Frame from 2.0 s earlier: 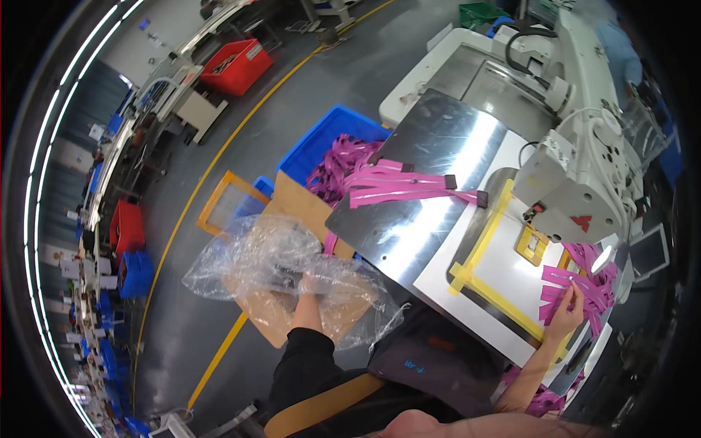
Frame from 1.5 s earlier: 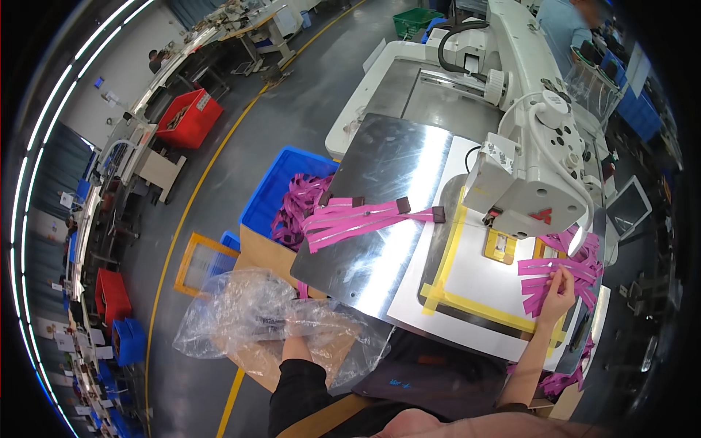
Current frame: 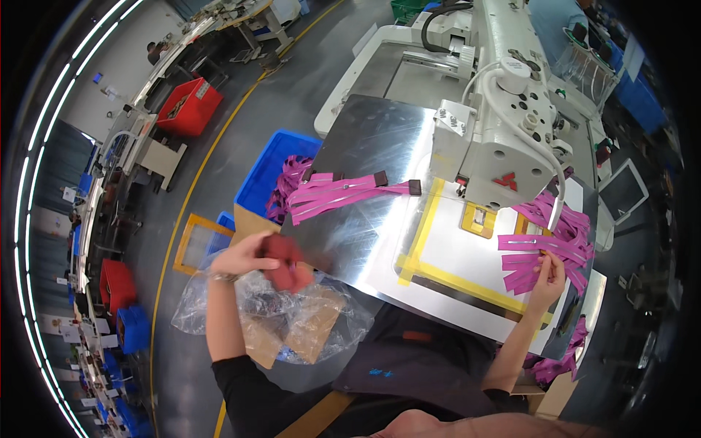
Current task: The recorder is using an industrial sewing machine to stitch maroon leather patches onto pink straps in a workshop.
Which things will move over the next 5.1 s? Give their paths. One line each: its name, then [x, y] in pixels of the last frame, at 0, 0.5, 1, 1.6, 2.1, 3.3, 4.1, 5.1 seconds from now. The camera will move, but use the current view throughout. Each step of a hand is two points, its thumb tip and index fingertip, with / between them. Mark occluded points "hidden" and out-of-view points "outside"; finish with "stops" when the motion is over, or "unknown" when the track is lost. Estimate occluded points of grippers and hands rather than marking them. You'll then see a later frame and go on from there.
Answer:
bunch of maroon leather patches: [286, 263] [456, 275] [457, 269] stops
single maroon leather patch: hidden hidden hidden hidden hidden [460, 298] [457, 279] [454, 272]
left hand: [272, 271]/[277, 241] [445, 279]/[461, 256] [279, 215]/[278, 207] [281, 218]/[281, 201] [343, 222]/[342, 191] [445, 307]/[457, 298] [453, 282]/[447, 279] [452, 271]/[444, 270]
right hand: [545, 258]/[545, 251] [457, 296]/[468, 278] [463, 305]/[469, 291] [468, 307]/[473, 296] [465, 307]/[468, 298] [465, 287]/[467, 293] [453, 292]/[460, 285] [458, 281]/[459, 283]

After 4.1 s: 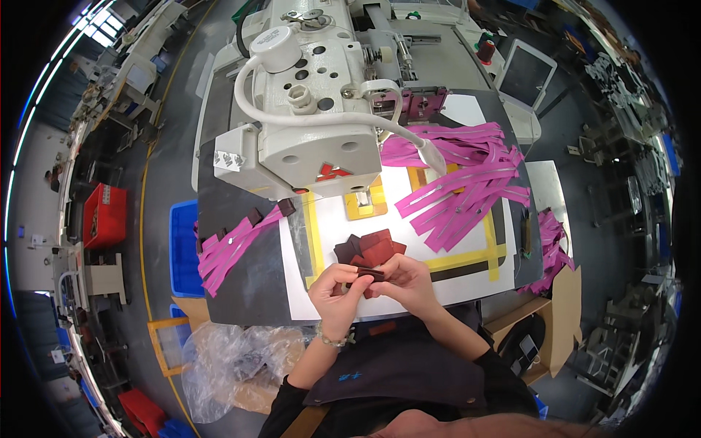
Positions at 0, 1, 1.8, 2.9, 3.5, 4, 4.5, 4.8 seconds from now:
single maroon leather patch: [370, 274] [364, 267] [375, 277] [374, 283] [362, 196] [365, 198] stops
left hand: [368, 278]/[359, 279] [362, 267]/[353, 271] [370, 279]/[368, 283] [372, 284]/[357, 286] [358, 221]/[357, 201] [364, 224]/[360, 205] [361, 220]/[360, 205] [355, 223]/[359, 205]
right hand: [373, 288]/[376, 277] [372, 275]/[375, 275] [379, 284]/[381, 283] [380, 289]/[388, 286] [364, 192]/[372, 200] [366, 196]/[376, 203] [368, 199]/[377, 204] [388, 204]/[382, 199]

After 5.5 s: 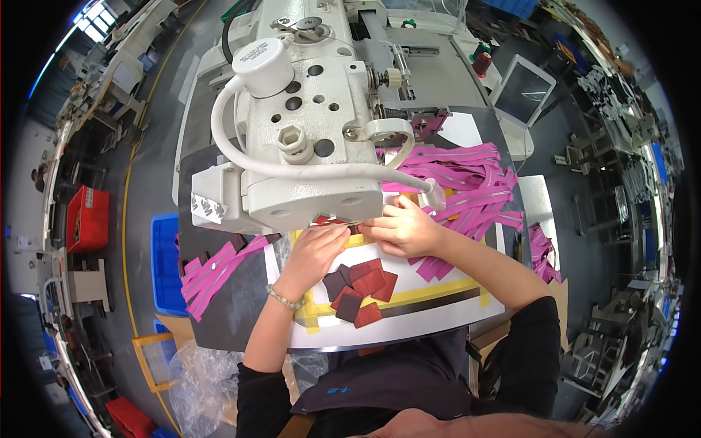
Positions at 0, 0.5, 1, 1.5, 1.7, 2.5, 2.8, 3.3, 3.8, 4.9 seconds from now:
pink zipper strap: hidden [432, 218] [432, 218] [428, 213] [411, 220] [412, 213] [416, 214] [418, 218] [438, 209] hidden
left hand: [342, 250]/[347, 233] [339, 250]/[343, 232] [339, 252]/[344, 233] [340, 246]/[347, 231] [340, 250]/[348, 233] [359, 260]/[362, 228] [359, 260]/[362, 229] [353, 264]/[355, 242] [375, 295]/[375, 255] [370, 293]/[373, 259]
right hand: [382, 240]/[364, 232] [417, 178]/[417, 166] [419, 159]/[422, 151] [421, 190]/[416, 180] [415, 228]/[411, 227] [424, 214]/[418, 208] [458, 207]/[451, 191] [373, 199]/[379, 176] [401, 232]/[384, 226] [401, 249]/[388, 235]

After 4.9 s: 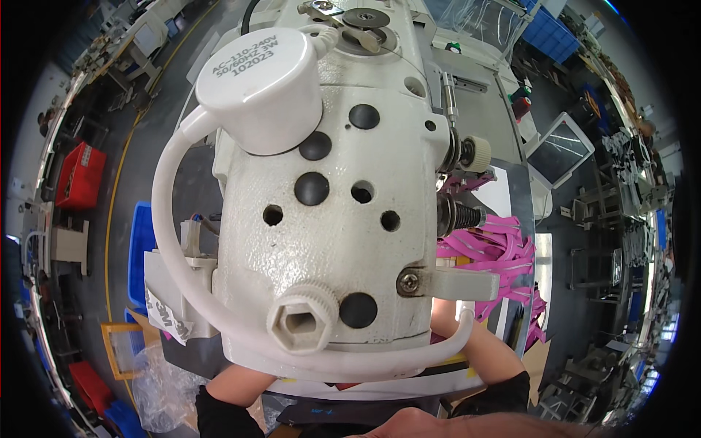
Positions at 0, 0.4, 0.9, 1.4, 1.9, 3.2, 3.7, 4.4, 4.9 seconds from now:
left hand: [357, 350]/[366, 312] [349, 350]/[356, 313] [348, 355]/[350, 318] [353, 341]/[358, 304] [361, 333]/[364, 298] [357, 324]/[356, 302] [339, 303]/[352, 288] [341, 306]/[354, 292] [334, 299]/[349, 285]
right hand: [399, 308]/[388, 290] [393, 304]/[384, 285] [391, 289]/[385, 289] [399, 307]/[386, 290] [405, 311]/[385, 287] [395, 308]/[385, 295] [394, 299]/[382, 292] [386, 309]/[371, 294] [359, 308]/[361, 286]

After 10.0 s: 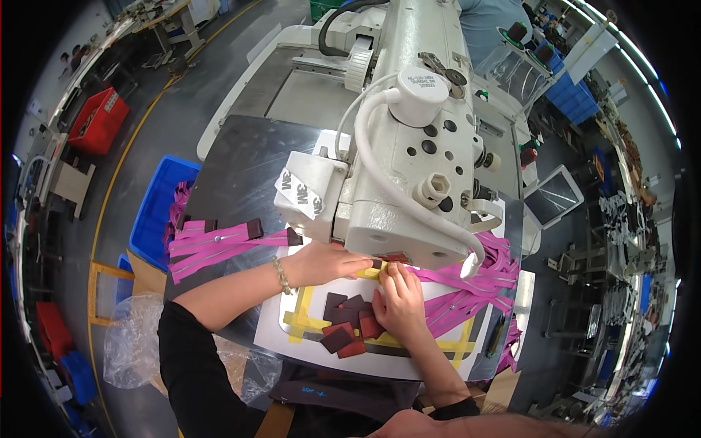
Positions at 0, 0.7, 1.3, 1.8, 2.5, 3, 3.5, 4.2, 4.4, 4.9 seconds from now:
left hand: [356, 275]/[368, 262] [357, 273]/[375, 265] [354, 278]/[373, 262] [353, 276]/[360, 255] [352, 273]/[365, 254] [352, 275]/[366, 255] [354, 273]/[368, 255] [347, 271]/[368, 256] [346, 270]/[367, 257] [342, 266]/[362, 250]
right hand: [379, 293]/[382, 272] [380, 292]/[383, 271] [375, 283]/[381, 260] [377, 280]/[380, 259] [377, 279]/[380, 258] [375, 283]/[380, 260] [378, 280]/[381, 259] [376, 281]/[381, 258] stops

